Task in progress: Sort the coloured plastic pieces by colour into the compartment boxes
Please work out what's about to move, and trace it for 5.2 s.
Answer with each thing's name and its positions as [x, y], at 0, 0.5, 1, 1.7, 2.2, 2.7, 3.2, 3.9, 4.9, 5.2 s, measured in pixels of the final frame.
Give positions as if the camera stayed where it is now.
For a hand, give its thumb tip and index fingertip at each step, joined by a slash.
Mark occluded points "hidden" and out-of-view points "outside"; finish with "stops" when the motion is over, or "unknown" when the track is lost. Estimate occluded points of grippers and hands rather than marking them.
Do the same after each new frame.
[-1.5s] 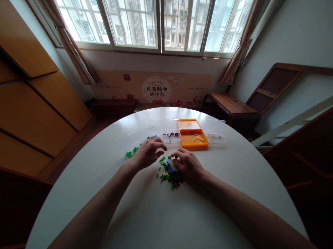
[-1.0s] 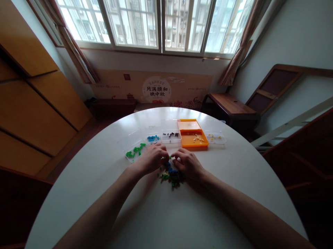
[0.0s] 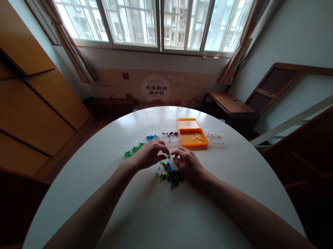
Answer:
left hand: [166, 157]/[168, 157] [167, 162]/[169, 165] [170, 164]/[173, 165] [152, 131]/[154, 127] [162, 160]/[164, 159] [161, 162]/[161, 163] [160, 164]/[161, 165] [146, 165]/[153, 162] [155, 164]/[156, 164] [159, 165]/[158, 163]
right hand: [175, 159]/[171, 156] [176, 159]/[171, 158] [178, 161]/[176, 163] [178, 161]/[173, 160] [178, 166]/[172, 165] [174, 166]/[171, 168] [165, 152]/[163, 153] [165, 157]/[159, 155] [168, 158]/[167, 158] [163, 161]/[163, 160]

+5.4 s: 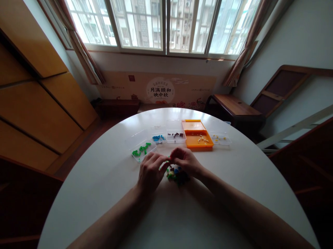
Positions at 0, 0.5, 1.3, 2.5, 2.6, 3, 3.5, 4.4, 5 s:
small green plastic piece: [170, 160] [142, 150] hidden hidden hidden hidden hidden hidden hidden
small green plastic piece: hidden hidden hidden hidden [170, 159] [172, 160] [168, 161] [142, 149] hidden
left hand: [169, 163]/[170, 161] [148, 147]/[148, 145] [163, 159]/[165, 157] [151, 149]/[152, 146] [153, 152]/[155, 148] [157, 155]/[159, 153] [168, 164]/[167, 166] [147, 147]/[147, 144] [159, 156]/[160, 156]
right hand: [172, 161]/[172, 159] [178, 158]/[174, 154] [174, 157]/[172, 157] [175, 161]/[169, 157] [174, 161]/[169, 159] [176, 158]/[174, 161] [170, 162]/[170, 163] [176, 162]/[169, 161] [175, 159]/[173, 161]

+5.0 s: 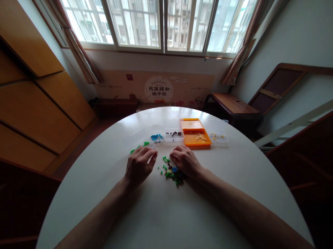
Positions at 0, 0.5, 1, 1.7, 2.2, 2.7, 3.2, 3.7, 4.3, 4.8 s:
small green plastic piece: [168, 160] [168, 161] [165, 158] [145, 151] hidden hidden hidden hidden hidden hidden
small green plastic piece: hidden hidden hidden hidden hidden hidden [166, 160] [169, 157] [164, 157] [141, 149]
left hand: [156, 155]/[157, 154] [158, 157]/[160, 158] [163, 161]/[164, 163] [150, 149]/[150, 148] [164, 162]/[164, 163] [160, 158]/[161, 159] [142, 145]/[143, 142] [162, 159]/[163, 158] [162, 160]/[164, 159] [147, 146]/[146, 142]
right hand: [172, 157]/[170, 159] [171, 159]/[170, 162] [167, 159]/[167, 162] [174, 158]/[172, 162] [166, 158]/[165, 160] [166, 159]/[161, 158] [171, 161]/[167, 163] [170, 157]/[168, 158] [168, 157]/[164, 158] [171, 162]/[168, 165]

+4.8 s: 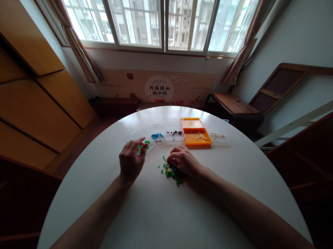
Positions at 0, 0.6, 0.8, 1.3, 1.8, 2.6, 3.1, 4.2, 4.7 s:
small green plastic piece: hidden hidden hidden hidden hidden hidden hidden [164, 155] [140, 150]
left hand: [147, 145]/[145, 140] [164, 161]/[162, 161] [163, 160]/[162, 161] [153, 150]/[153, 150] [146, 144]/[146, 143] [161, 158]/[162, 158] [146, 145]/[147, 144] [161, 157]/[161, 158] [147, 145]/[146, 145]
right hand: [170, 161]/[167, 163] [166, 156]/[166, 158] [164, 158]/[164, 160] [169, 159]/[163, 158] [170, 159]/[169, 161] [164, 156]/[161, 157] [167, 162]/[164, 167] [166, 156]/[167, 154] [170, 160]/[165, 159]

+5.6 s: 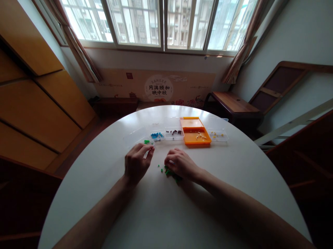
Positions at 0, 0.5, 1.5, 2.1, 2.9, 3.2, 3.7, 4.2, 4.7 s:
left hand: [153, 149]/[153, 149] [157, 154]/[158, 153] [143, 143]/[143, 143] [147, 145]/[147, 145] [155, 152]/[156, 152] [163, 162]/[163, 160] [157, 155]/[158, 154] [150, 148]/[151, 147] [156, 165]/[157, 170]
right hand: [168, 164]/[166, 167] [167, 158]/[165, 160] [168, 161]/[166, 162] [168, 168]/[163, 169] [166, 164]/[165, 166] [165, 159]/[165, 160] [166, 162]/[164, 160] [165, 166]/[161, 169] [168, 165]/[165, 168]

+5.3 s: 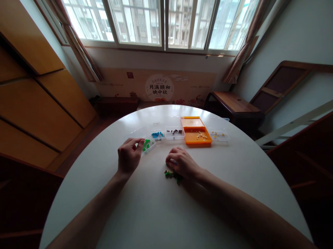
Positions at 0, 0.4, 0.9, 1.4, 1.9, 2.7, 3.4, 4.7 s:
small blue plastic piece: hidden hidden hidden hidden [177, 164] [177, 163] [168, 161] hidden
left hand: [143, 141]/[144, 141] [159, 157]/[161, 155] [163, 161]/[164, 162] [143, 143]/[141, 142] [158, 158]/[159, 157] [166, 165]/[167, 167] [166, 163]/[167, 164] [152, 151]/[153, 149]
right hand: [169, 163]/[167, 164] [168, 161]/[167, 162] [165, 159]/[165, 162] [168, 158]/[166, 157] [174, 157]/[173, 156] [179, 161]/[177, 163] [170, 162]/[171, 164] [180, 162]/[176, 162]

